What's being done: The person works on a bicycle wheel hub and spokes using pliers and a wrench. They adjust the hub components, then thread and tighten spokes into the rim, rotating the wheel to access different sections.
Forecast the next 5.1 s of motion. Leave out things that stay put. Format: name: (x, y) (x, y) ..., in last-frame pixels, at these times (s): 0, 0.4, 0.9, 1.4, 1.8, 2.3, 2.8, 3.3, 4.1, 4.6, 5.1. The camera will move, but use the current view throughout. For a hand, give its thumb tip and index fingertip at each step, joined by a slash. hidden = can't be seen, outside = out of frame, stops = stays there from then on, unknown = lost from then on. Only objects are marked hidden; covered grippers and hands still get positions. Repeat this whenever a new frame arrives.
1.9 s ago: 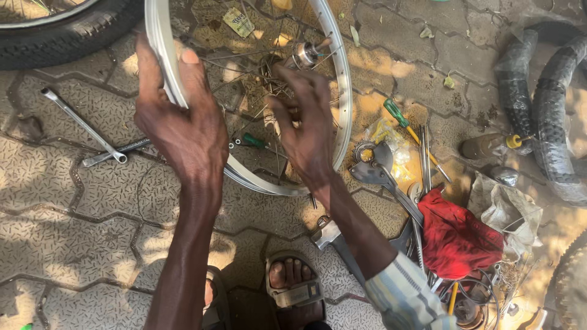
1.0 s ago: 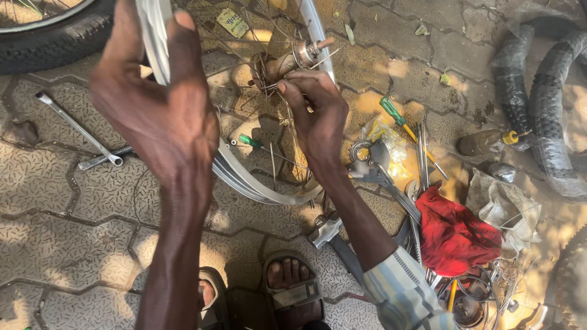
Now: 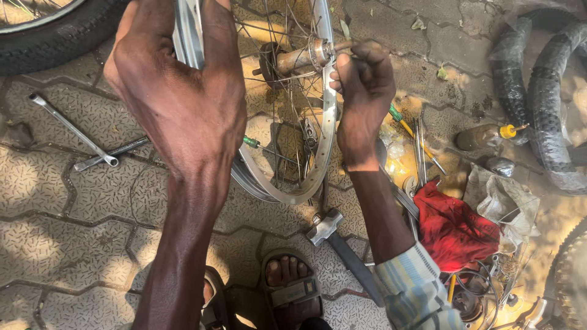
silver bicycle wheel rim with hub and spokes: (266, 60) (267, 58) (273, 60) (275, 59) (264, 59) (260, 62) (259, 64) (257, 66) (253, 84) (251, 98) (250, 99)
left hand: (204, 10)/(210, 17) (208, 6)/(212, 10) outside (227, 0)/(219, 1) (192, 6)/outside (172, 27)/outside (162, 38)/(143, 5) (165, 42)/(134, 9) (163, 78)/(162, 70) (166, 114)/(150, 95) (161, 116)/(148, 100)
right hand: (346, 61)/(354, 54) (329, 85)/(336, 71) (312, 87)/(323, 79) (309, 78)/(308, 82) (312, 96)/(307, 96) (304, 125)/(293, 124) (268, 94)/(262, 93) (321, 74)/(319, 73) (461, 47)/(463, 29) (334, 110)/(353, 96) (413, 99)/(411, 95)

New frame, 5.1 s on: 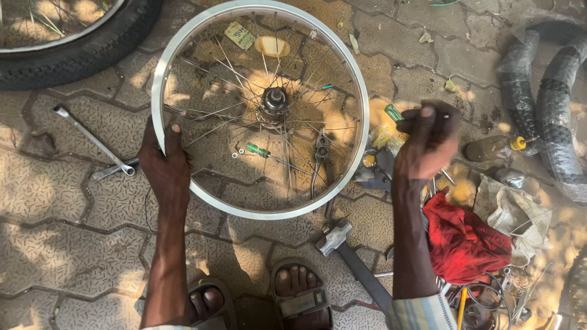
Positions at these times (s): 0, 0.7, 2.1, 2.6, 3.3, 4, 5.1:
silver bicycle wheel rim with hub and spokes: (260, 110) (267, 109) (267, 102) stops
left hand: (175, 127)/(162, 111) (190, 162)/(187, 163) (335, 151)/(346, 149) (349, 153)/(352, 145) (354, 141)/(351, 143) (354, 147)/(345, 152) (352, 147)/(352, 142)
right hand: (421, 111)/(419, 107) (327, 123)/(323, 118) (352, 158)/(361, 151) (355, 163)/(360, 156) (352, 160)/(361, 151) (350, 162)/(357, 153) (356, 158)/(365, 149)

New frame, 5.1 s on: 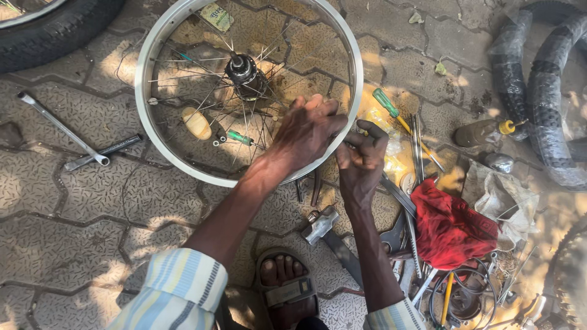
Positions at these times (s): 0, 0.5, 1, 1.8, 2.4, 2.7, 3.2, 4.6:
left hand: (339, 133)/(340, 129) (341, 126)/(340, 121) (333, 123)/(335, 117) (329, 128)/(328, 129) (324, 111)/(321, 107) (338, 114)/(334, 112) (331, 119)/(340, 102) (295, 148)/(304, 149)
right hand: (344, 145)/(353, 135) (355, 138)/(361, 127) (354, 141)/(359, 126) (338, 136)/(344, 131) (339, 139)/(346, 131) (343, 137)/(347, 132) (344, 134)/(348, 127) (352, 89)/(353, 81)

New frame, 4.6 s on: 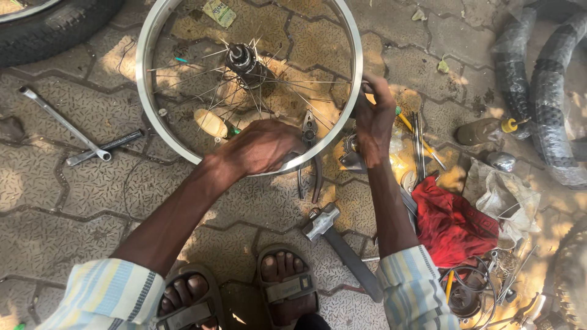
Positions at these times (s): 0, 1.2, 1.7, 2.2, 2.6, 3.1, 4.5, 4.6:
silver bicycle wheel rim with hub and spokes: (249, 70) (247, 70) (247, 65) (240, 68) stops
left hand: (296, 145)/(305, 146) (281, 165)/(291, 166) (313, 131)/(320, 124) (319, 127)/(326, 118) (320, 115)/(323, 112) (318, 119)/(320, 111) (312, 125)/(318, 114) (313, 130)/(316, 123)
right hand: (354, 87)/(355, 78) (354, 110)/(357, 101) (317, 146)/(332, 127) (330, 138)/(334, 129) (328, 137)/(337, 132) (323, 137)/(329, 133) stops

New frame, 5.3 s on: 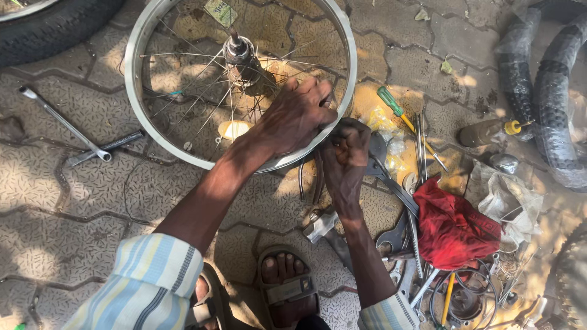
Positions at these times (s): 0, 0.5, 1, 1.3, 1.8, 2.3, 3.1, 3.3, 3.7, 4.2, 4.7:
left hand: (319, 117)/(326, 121) (255, 107)/(261, 91) (254, 135)/(263, 130) (293, 152)/(302, 140) (273, 146)/(277, 142) (290, 149)/(275, 155) (288, 151)/(291, 145) (283, 150)/(293, 140) (280, 155)/(298, 147) (278, 156)/(283, 144) (290, 149)/(295, 145)
right hand: (326, 140)/(331, 134) (328, 132)/(333, 131) (340, 117)/(351, 105) (349, 104)/(354, 98) (352, 97)/(353, 92) (349, 97)/(352, 85) (350, 98)/(353, 89) (346, 91)/(351, 84) stops

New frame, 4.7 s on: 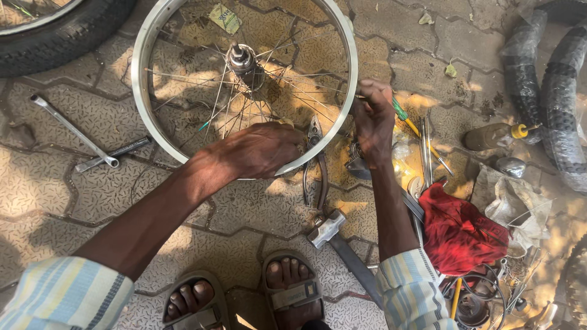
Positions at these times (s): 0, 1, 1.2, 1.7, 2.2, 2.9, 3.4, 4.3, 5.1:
silver bicycle wheel rim with hub and spokes: (245, 73) (245, 73) (245, 72) (246, 70) (243, 61) (243, 62) (243, 89) (241, 88) (237, 87)
left hand: (294, 154)/(299, 150) (296, 154)/(295, 155) (301, 151)/(304, 143) (296, 139)/(306, 133) (300, 115)/(312, 118) (280, 98)/(288, 92) (329, 142)/(336, 139) (327, 126)/(324, 130) (316, 127)/(329, 130)
right hand: (349, 99)/(353, 91) (349, 103)/(353, 94) (347, 101)/(356, 93) (372, 112)/(376, 106) (338, 121)/(339, 116) (338, 122)/(342, 114) (363, 109)/(365, 102) (358, 102)/(360, 95) (351, 107)/(353, 99)

